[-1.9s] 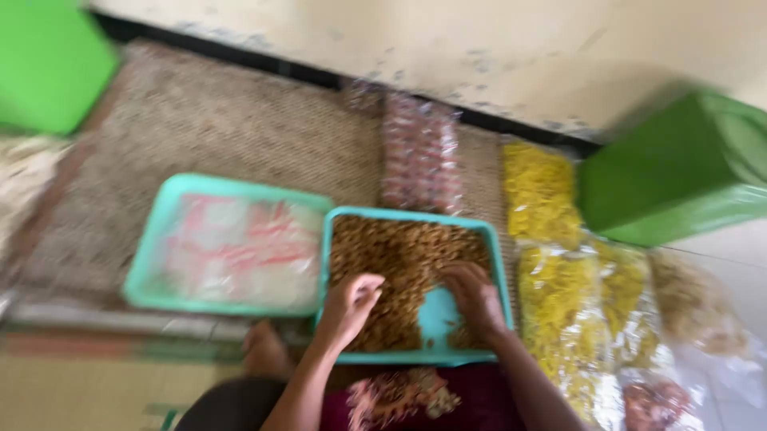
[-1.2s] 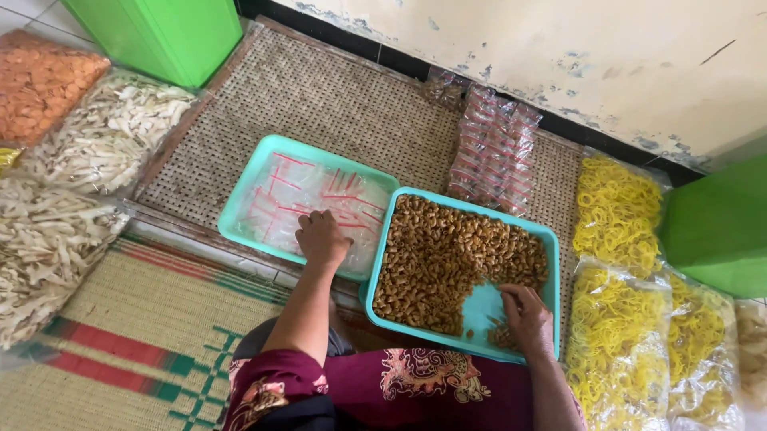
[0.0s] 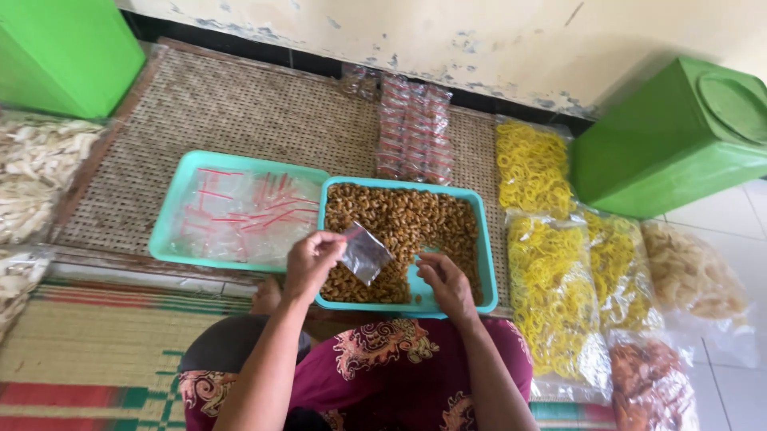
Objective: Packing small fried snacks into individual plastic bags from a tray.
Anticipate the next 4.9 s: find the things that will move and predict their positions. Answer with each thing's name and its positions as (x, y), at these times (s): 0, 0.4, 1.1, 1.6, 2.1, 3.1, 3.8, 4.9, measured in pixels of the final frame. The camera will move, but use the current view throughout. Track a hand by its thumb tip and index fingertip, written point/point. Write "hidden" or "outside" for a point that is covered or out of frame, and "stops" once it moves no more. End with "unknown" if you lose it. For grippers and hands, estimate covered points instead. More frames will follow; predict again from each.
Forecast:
small clear zip bag with red seal: (364, 253) (397, 289) (389, 277) (398, 278) (404, 268) (389, 275) (382, 254) (393, 238)
left hand: (345, 246)/(344, 241) (394, 280)/(393, 261) (385, 279)/(378, 278) (380, 285)/(381, 282) (381, 291)/(381, 286) (381, 286)/(384, 278) (370, 267)/(376, 269) (379, 249)/(383, 250)
right hand: (422, 269)/(421, 257) (403, 277)/(402, 284) (397, 280)/(394, 269) (416, 272)/(420, 271) (426, 260)/(425, 263) (394, 282)/(391, 281) (419, 265)/(431, 236) (411, 245)/(408, 240)

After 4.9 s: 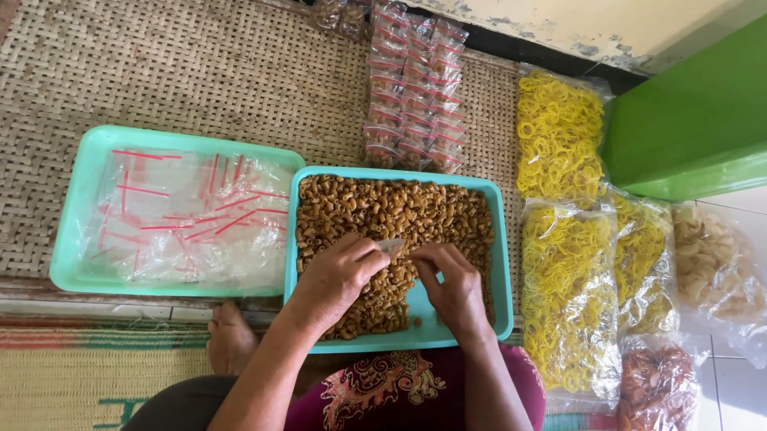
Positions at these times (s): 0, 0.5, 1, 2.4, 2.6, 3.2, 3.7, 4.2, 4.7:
left hand: (370, 264)/(376, 266) (365, 257)/(385, 258) (363, 259)/(381, 259) (367, 271)/(387, 262) (361, 261)/(378, 258) stops
right hand: (413, 259)/(409, 255) (415, 254)/(412, 237) (386, 294)/(398, 254) (398, 265)/(383, 258) (416, 281)/(427, 234) (382, 286)/(387, 254) (398, 261)/(394, 250) (405, 265)/(407, 242) (394, 314)/(410, 266)

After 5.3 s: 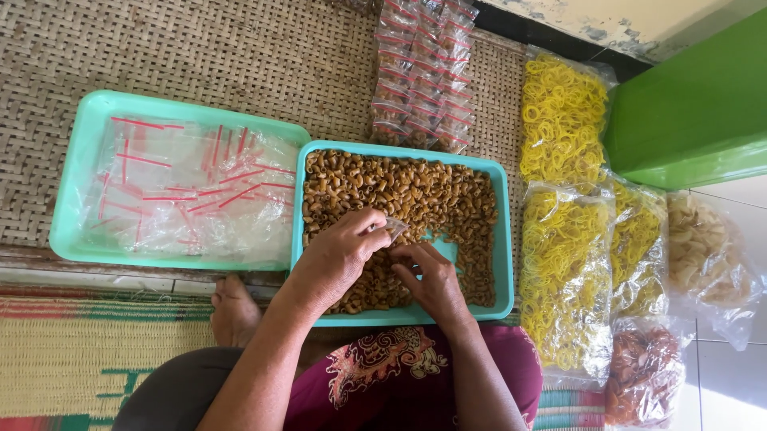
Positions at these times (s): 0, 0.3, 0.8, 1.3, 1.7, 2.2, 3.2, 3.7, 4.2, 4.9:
small clear zip bag with red seal: (394, 229) (393, 231) (395, 229) (393, 229) (394, 229) (392, 228) (398, 242) (395, 239) (392, 239) (394, 257)
left hand: (366, 243)/(391, 237) (365, 242)/(391, 239) (368, 243)/(389, 238) (369, 244)/(390, 238) (370, 244)/(391, 241) (366, 242)/(388, 237) (375, 255)/(387, 258) (368, 257)/(382, 259) (369, 252)/(382, 256) (370, 266)/(381, 272)
right hand: (395, 267)/(394, 251) (408, 243)/(408, 233) (413, 285)/(420, 243) (388, 276)/(397, 238) (401, 264)/(398, 254) (409, 239)/(406, 224) (399, 273)/(398, 264) (401, 251)/(401, 235) (366, 278)/(368, 263) (417, 265)/(415, 261)

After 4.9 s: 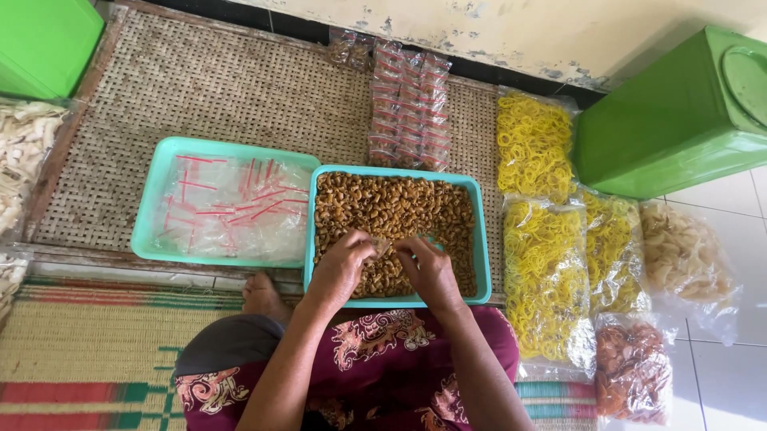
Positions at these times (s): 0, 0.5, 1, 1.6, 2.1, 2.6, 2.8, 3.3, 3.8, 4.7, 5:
right hand: (397, 253)/(395, 249) (400, 254)/(396, 236) (396, 291)/(409, 256) (398, 269)/(397, 259) (377, 246)/(373, 233) (390, 287)/(403, 252) (382, 280)/(394, 244) (389, 266)/(388, 254) (376, 242)/(374, 234) (387, 280)/(396, 243) (382, 267)/(386, 248)

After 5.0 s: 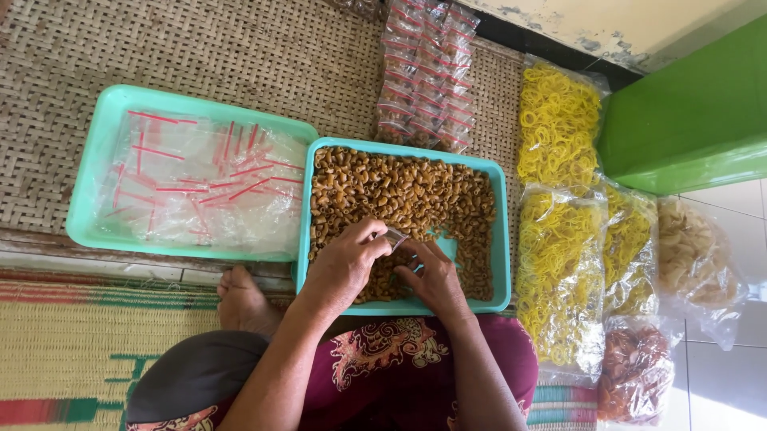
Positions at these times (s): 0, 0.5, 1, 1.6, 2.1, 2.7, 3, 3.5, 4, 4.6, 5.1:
right hand: (394, 268)/(400, 245) (410, 253)/(412, 238) (420, 283)/(427, 248) (395, 280)/(407, 242) (398, 264)/(400, 252) (402, 246)/(401, 230) (413, 280)/(423, 243) (389, 272)/(400, 239) (407, 261)/(406, 250) (410, 261)/(420, 231) (376, 286)/(396, 246)

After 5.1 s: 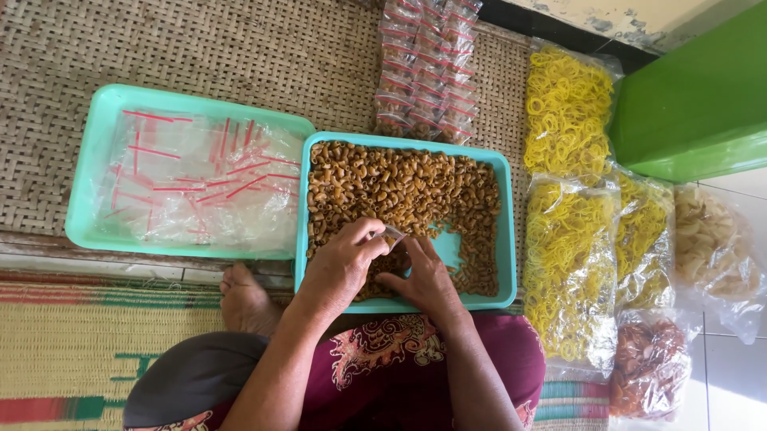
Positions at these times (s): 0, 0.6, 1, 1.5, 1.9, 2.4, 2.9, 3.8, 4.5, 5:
right hand: (376, 280)/(396, 240) (405, 263)/(402, 252) (389, 246)/(384, 227) (394, 289)/(409, 245) (374, 280)/(391, 237) (399, 261)/(398, 250) (390, 233)/(384, 217) (377, 270)/(388, 244) (396, 241)/(396, 223) (394, 255)/(392, 232)

